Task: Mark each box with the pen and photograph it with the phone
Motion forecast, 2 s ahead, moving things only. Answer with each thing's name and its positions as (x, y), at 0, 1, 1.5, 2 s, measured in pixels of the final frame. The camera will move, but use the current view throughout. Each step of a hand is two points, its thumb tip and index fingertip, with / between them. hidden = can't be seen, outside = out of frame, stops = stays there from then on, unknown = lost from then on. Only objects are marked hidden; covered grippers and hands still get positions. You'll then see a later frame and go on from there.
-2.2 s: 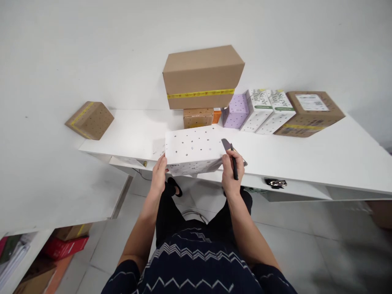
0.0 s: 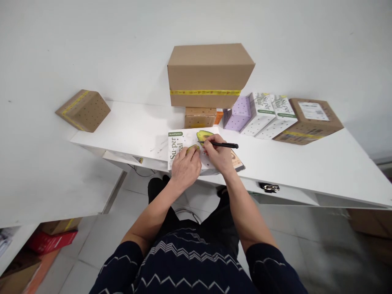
white avocado Super Meal box: (195, 147) (195, 147) (186, 145) (186, 145)
black pen: (220, 145) (219, 141) (231, 156) hidden
smartphone: (236, 162) (236, 162) (236, 162) (231, 155)
left hand: (199, 159)/(203, 149) (200, 157)/(203, 148) (186, 151)/(191, 144) (185, 151)/(189, 144)
right hand: (205, 141)/(207, 144) (203, 139)/(206, 142) (225, 150)/(222, 144) (216, 153)/(217, 143)

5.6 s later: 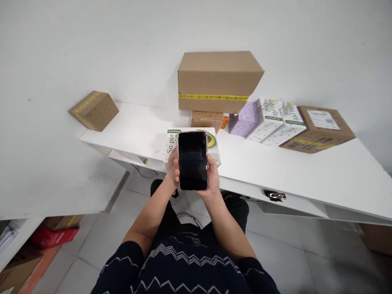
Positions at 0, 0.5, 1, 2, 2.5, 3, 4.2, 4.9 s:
white avocado Super Meal box: (193, 147) (193, 147) (193, 147) (192, 149) (329, 164) (335, 163) stops
smartphone: (193, 161) (193, 162) (210, 165) (238, 163) stops
small dotted cardboard box with yellow tape stripe: (94, 111) (94, 111) (94, 111) (94, 111) (94, 111) (94, 111) (116, 120) (197, 164)
right hand: (206, 155)/(185, 156) (206, 153)/(182, 154) (227, 158)/(200, 156) (227, 158)/(218, 153) (360, 195)/(372, 186) (346, 175)/(352, 167) (178, 153)/(177, 158) (210, 176)/(218, 163)

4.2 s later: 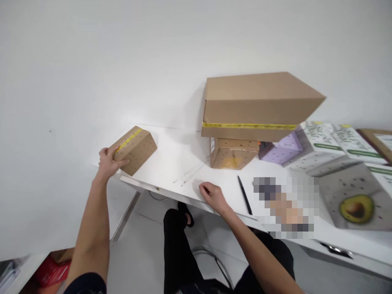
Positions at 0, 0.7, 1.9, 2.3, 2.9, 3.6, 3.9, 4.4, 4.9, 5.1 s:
black pen: (244, 195) hidden hidden hidden hidden hidden (280, 207) (279, 219) (352, 240) (325, 236)
small dotted cardboard box with yellow tape stripe: (133, 150) (244, 233) (239, 215) (234, 205) (220, 192) (226, 192) (230, 191) (226, 187) (232, 191) (232, 191)
left hand: (128, 161)/(118, 148) (188, 192)/(179, 178) unknown
right hand: (201, 186)/(200, 191) (255, 232)/(261, 210) (267, 228)/(268, 203) (259, 226)/(261, 201) (250, 198)/(244, 192) (257, 205)/(258, 202) (274, 210)/(273, 204) (280, 207)/(271, 205) (389, 247)/(327, 215) (339, 259)/(303, 216)

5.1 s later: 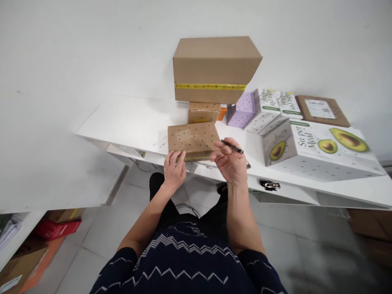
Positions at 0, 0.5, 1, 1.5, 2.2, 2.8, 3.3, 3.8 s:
black pen: (232, 147) (217, 135) (207, 139) (205, 140) (205, 141) (222, 137) (223, 155) (217, 161)
right hand: (233, 155)/(226, 141) (212, 128)/(202, 133) (196, 141)/(195, 146) (194, 142)/(194, 147) (194, 142)/(193, 147) (210, 135)/(208, 141) (219, 156)/(221, 161) (228, 154)/(236, 147)

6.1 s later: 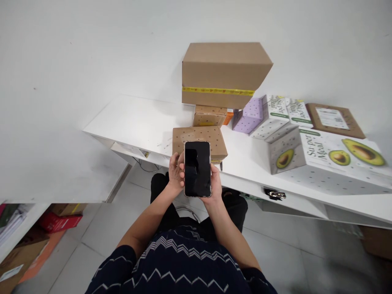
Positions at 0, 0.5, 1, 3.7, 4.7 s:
smartphone: (197, 169) (197, 167) (197, 168) (250, 166) (249, 164)
right hand: (207, 162)/(189, 158) (206, 162)/(190, 158) (207, 162)/(188, 158) (233, 158)/(238, 150) (229, 158)/(232, 150)

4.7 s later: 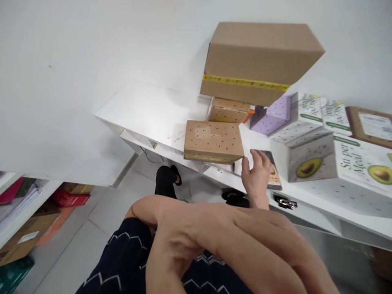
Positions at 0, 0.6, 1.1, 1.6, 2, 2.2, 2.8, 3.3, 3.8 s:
small dotted cardboard box with yellow tape stripe: (213, 142) (213, 142) (204, 144) (174, 133) (163, 117) (166, 120) (123, 97) (117, 77) (118, 72)
right hand: (244, 161)/(249, 152) (243, 160)/(245, 152) (230, 158)/(230, 153) (199, 129)/(200, 123) (198, 140)/(199, 134) (202, 151)/(203, 148) (201, 151)/(200, 153) (201, 151)/(199, 153) (289, 86)/(285, 79)

